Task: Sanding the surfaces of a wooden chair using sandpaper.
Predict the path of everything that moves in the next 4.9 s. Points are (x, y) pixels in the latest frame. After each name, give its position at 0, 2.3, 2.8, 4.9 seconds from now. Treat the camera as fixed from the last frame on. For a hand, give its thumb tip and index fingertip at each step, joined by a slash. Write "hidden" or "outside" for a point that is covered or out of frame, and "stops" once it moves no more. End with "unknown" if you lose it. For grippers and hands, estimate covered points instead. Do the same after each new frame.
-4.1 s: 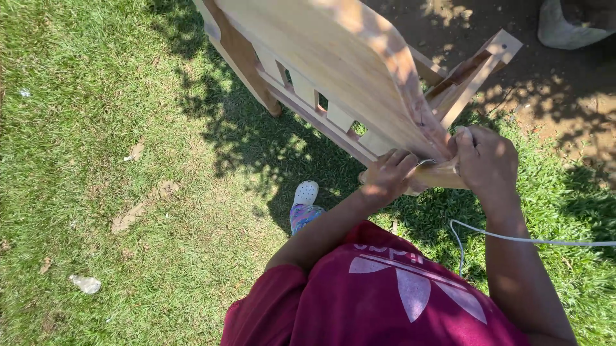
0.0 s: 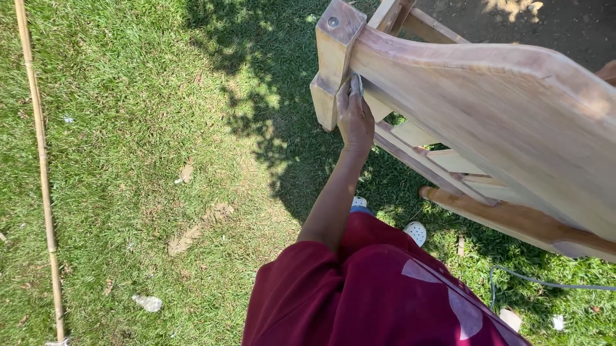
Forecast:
folded gray sandpaper: (355, 86) (401, 133) (495, 210) (462, 165)
left hand: (361, 96)/(356, 75) (405, 147)/(399, 130) (483, 226)/(503, 203) (458, 162)/(456, 162)

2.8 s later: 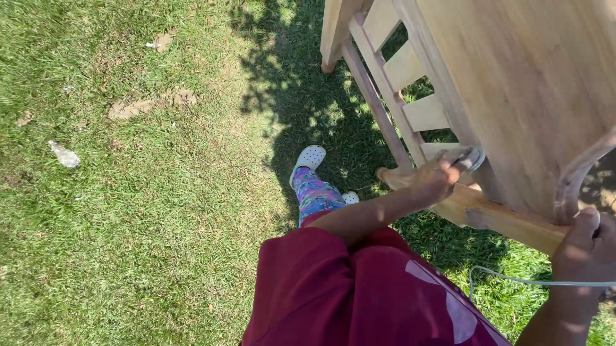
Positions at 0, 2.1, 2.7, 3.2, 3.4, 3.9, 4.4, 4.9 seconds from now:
folded gray sandpaper: (469, 160) (463, 102) (469, 118) (479, 137) (484, 153) (489, 161) (509, 186) (501, 181)
left hand: (450, 173)/(479, 153) (462, 96)/(460, 96) (469, 112)/(465, 110) (485, 134)/(480, 131) (470, 139)/(480, 142) (492, 166)/(488, 154) (512, 194)/(515, 186) (506, 184)/(502, 182)
right hand: (594, 223)/(575, 231) (609, 261)/(579, 256) outside/(613, 262) outside outside outside/(615, 242) outside outside/(615, 238)

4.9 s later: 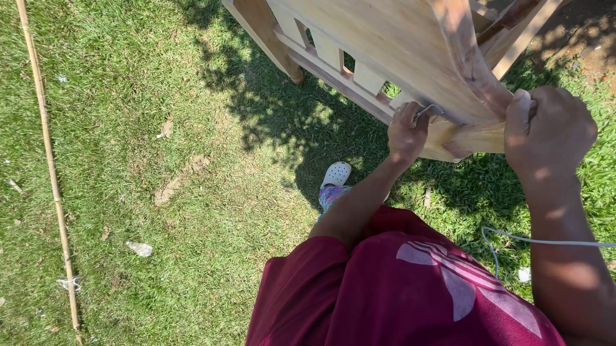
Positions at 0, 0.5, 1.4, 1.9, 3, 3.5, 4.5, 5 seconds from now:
folded gray sandpaper: (426, 112) (437, 128) (422, 119) (354, 76) (276, 30) (285, 35) (230, 10) (266, 11)
left hand: (432, 112)/(427, 113) (436, 123)/(435, 120) (429, 118)/(424, 117) (358, 81)/(356, 81) (264, 24)/(268, 29) (287, 34)/(284, 31) outside/(233, 12) (268, 17)/(264, 14)
right hand: (530, 108)/(529, 116) (505, 102)/(511, 108) (501, 104)/(509, 110) (503, 101)/(505, 114) (501, 122)/(491, 135) (513, 126)/(500, 137) (521, 121)/(513, 133) unknown

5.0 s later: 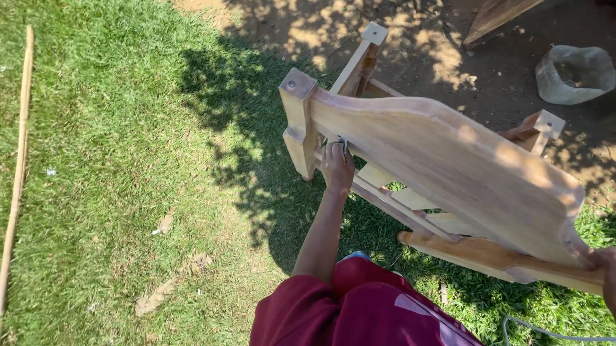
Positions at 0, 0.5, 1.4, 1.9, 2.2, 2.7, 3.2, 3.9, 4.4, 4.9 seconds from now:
folded gray sandpaper: (343, 145) (318, 132) (406, 176) (452, 207) (477, 220) (482, 233) (494, 237) (500, 260) (578, 308) outside
left hand: (343, 149)/(341, 147) (322, 138)/(320, 134) (410, 181)/(409, 176) (458, 207)/(455, 204) (479, 226)/(481, 220) (484, 238)/(486, 226) (494, 240)/(494, 237) (507, 263)/(503, 251) (589, 309)/(579, 299) (591, 298)/(578, 274)

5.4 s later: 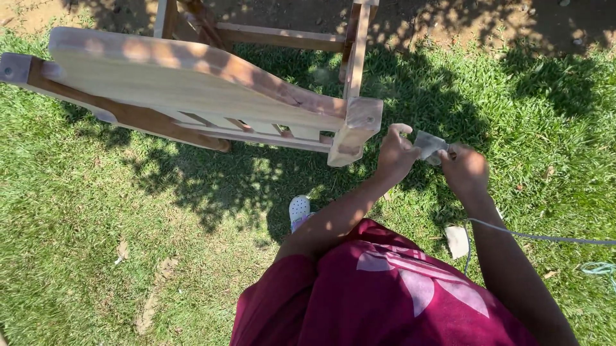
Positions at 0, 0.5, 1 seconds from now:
folded gray sandpaper: (430, 147) (420, 166) (417, 167)
left hand: (420, 151)/(406, 124) (413, 160)/(410, 142) (402, 166)/(398, 166)
right hand: (439, 154)/(447, 154) (434, 170)/(440, 170) (422, 173)/(416, 165)

